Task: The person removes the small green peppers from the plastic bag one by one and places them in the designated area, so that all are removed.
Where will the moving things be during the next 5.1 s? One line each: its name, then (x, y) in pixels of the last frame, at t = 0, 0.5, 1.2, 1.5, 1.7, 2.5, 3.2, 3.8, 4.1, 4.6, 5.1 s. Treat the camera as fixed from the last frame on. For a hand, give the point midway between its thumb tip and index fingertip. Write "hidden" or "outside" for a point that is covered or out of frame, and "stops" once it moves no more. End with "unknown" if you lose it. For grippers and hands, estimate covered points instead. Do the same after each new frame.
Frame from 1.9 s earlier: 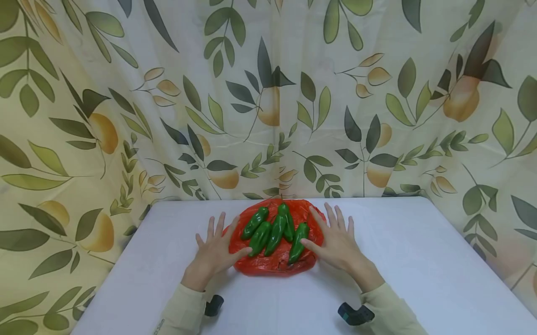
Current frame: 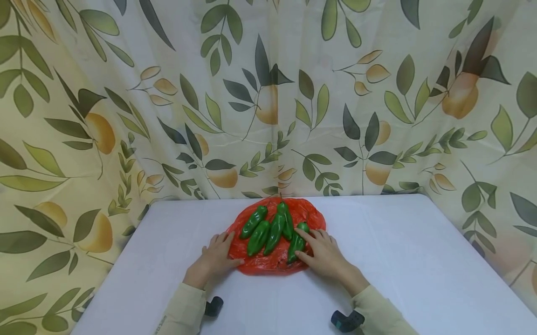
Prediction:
small green pepper: (297, 242) (297, 243) (300, 238) (306, 234) (311, 229) (339, 222) (333, 225) stops
right hand: (304, 240) (302, 241) (303, 236) (309, 232) (314, 226) (342, 220) (341, 223) (342, 218) (334, 216) (318, 223) (305, 231)

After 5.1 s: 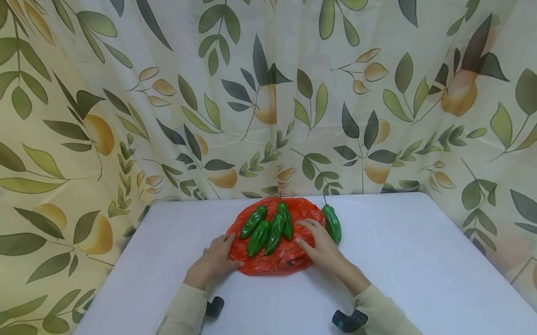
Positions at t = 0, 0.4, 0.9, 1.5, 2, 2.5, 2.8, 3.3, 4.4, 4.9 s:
small green pepper: (286, 221) (286, 221) (286, 221) (285, 221) (288, 223) (293, 223) (295, 225) (304, 228) (325, 218) (333, 216)
right hand: (305, 231) (298, 232) (295, 230) (294, 227) (295, 226) (298, 224) (302, 225) (310, 228) (332, 219) (340, 218)

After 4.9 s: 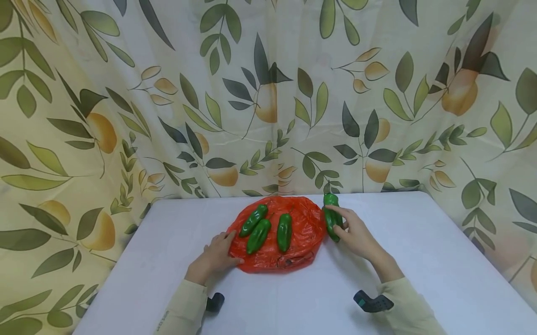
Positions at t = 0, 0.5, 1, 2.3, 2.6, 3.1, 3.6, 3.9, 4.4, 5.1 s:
small green pepper: (333, 214) (341, 214) (346, 217) (346, 223) (346, 222) (348, 221) stops
right hand: (339, 216) (347, 216) (352, 217) (354, 223) (353, 222) (352, 219) (328, 220) (308, 231) (294, 230) (287, 234)

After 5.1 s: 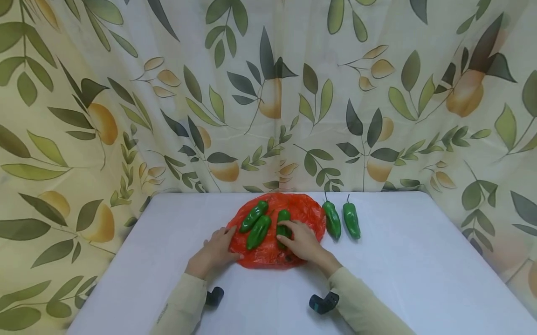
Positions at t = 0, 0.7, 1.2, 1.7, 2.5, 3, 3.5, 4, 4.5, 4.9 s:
small green pepper: (284, 229) (295, 223) (318, 223) (344, 215) (370, 217) (367, 223) (367, 222) (365, 222) (361, 221) (360, 221)
right hand: (287, 231) (302, 224) (325, 221) (349, 214) (376, 217) (374, 222) (373, 221) (372, 220) (368, 220) (367, 221)

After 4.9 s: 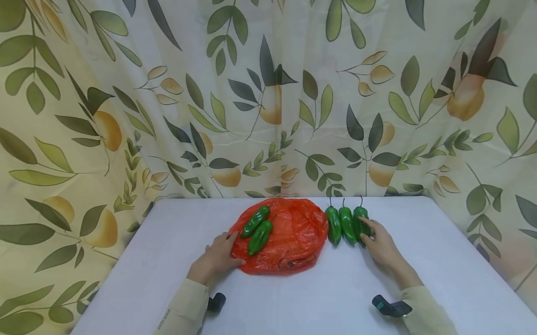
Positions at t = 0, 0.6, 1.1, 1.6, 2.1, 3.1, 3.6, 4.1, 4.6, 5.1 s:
right hand: (370, 225) (368, 223) (369, 222) (368, 217) (356, 216) (293, 235) (271, 240) (264, 238) (264, 240) (270, 238)

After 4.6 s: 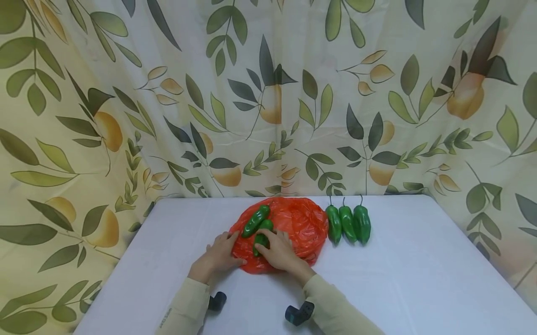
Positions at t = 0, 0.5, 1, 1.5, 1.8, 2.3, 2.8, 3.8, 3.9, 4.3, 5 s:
small green pepper: (263, 237) (268, 236) (275, 234) (290, 237) (296, 238) (309, 230) (328, 223) (360, 213) (362, 213) (370, 215) (379, 222)
right hand: (265, 239) (271, 238) (280, 236) (293, 237) (300, 239) (314, 232) (333, 223) (366, 215) (367, 215) (374, 216) (385, 222)

